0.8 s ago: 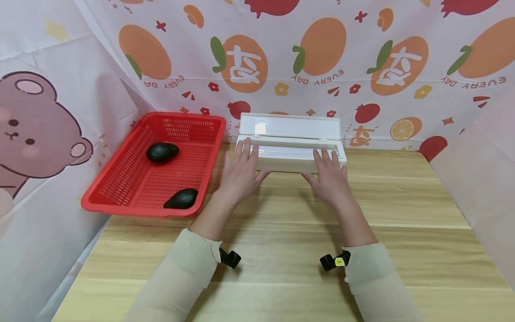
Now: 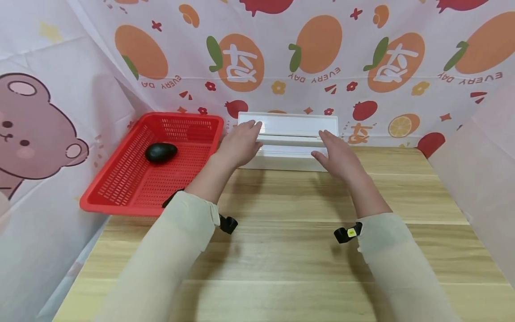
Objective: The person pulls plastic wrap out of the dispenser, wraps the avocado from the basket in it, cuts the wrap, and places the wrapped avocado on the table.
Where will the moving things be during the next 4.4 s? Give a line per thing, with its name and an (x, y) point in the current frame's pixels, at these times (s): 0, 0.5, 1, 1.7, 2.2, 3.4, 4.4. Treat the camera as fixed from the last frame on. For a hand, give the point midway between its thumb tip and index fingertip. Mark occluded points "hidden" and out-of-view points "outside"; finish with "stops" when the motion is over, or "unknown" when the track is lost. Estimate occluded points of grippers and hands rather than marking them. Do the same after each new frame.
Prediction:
left hand: (247, 135) (244, 148) (236, 155) (235, 154) (238, 149) (239, 142) (238, 137)
right hand: (302, 143) (305, 148) (312, 156) (312, 153) (316, 153) (318, 144) (321, 139)

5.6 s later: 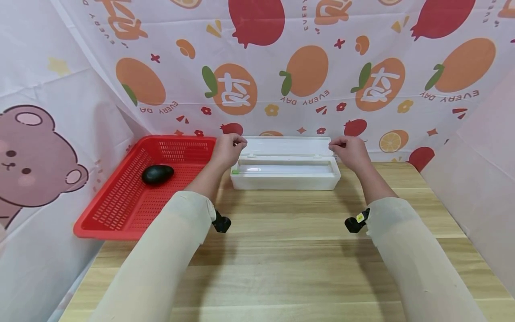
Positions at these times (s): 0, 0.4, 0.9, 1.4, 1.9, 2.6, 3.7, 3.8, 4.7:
clear plastic wrap sheet: (286, 156) (287, 155) (287, 153) (287, 151) (288, 148) (287, 143) (288, 138) (288, 137) (289, 132)
left hand: (233, 143) (232, 139) (233, 136) (232, 132) (231, 127) (230, 120) (230, 109) (230, 109) (230, 99)
right hand: (317, 146) (319, 142) (319, 137) (320, 133) (322, 129) (322, 122) (327, 112) (327, 111) (331, 102)

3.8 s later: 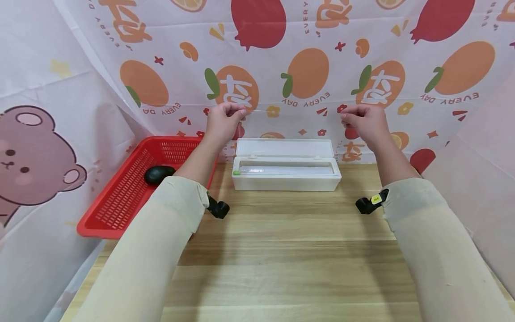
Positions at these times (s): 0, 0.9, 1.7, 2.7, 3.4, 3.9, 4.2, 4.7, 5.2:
clear plastic wrap sheet: (289, 138) (290, 133) (292, 130) (292, 127) (293, 122) (293, 119) (294, 117) (294, 115) (294, 112)
left hand: (232, 110) (232, 100) (233, 91) (230, 81) (230, 75) (229, 68) (228, 65) (227, 59) (226, 53)
right hand: (328, 112) (331, 103) (334, 94) (338, 82) (341, 77) (343, 71) (345, 68) (347, 62) (349, 57)

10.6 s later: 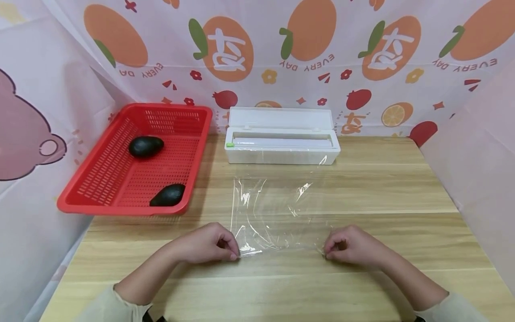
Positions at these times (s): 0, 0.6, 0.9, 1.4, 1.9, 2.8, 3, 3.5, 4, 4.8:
dark green avocado: (168, 195) (168, 195) (168, 195) (168, 195) (168, 195) (168, 195) (169, 195) (172, 188) (192, 159) (288, 214)
left hand: (222, 261) (224, 262) (229, 242) (240, 210) (239, 205) (164, 179) (163, 190) (165, 190) (188, 159) (281, 217)
right hand: (313, 258) (317, 264) (312, 247) (305, 214) (313, 211) (309, 259) (310, 259) (313, 255) stops

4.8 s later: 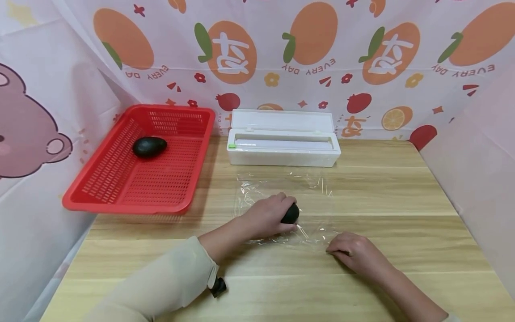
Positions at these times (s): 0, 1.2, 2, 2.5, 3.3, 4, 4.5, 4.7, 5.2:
dark green avocado: (290, 213) (288, 214) (284, 213) (285, 213) (281, 208) (280, 210) (278, 209) (282, 209) (286, 209)
clear plastic wrap sheet: (302, 199) (302, 199) (304, 202) (292, 192) (285, 189) (277, 193) (275, 193) (278, 190) (280, 188)
left hand: (282, 217) (280, 213) (279, 212) (282, 218) (275, 207) (249, 205) (251, 189) (266, 203) (271, 207)
right hand: (317, 254) (287, 258) (285, 250) (288, 222) (271, 209) (271, 205) (271, 202) stops

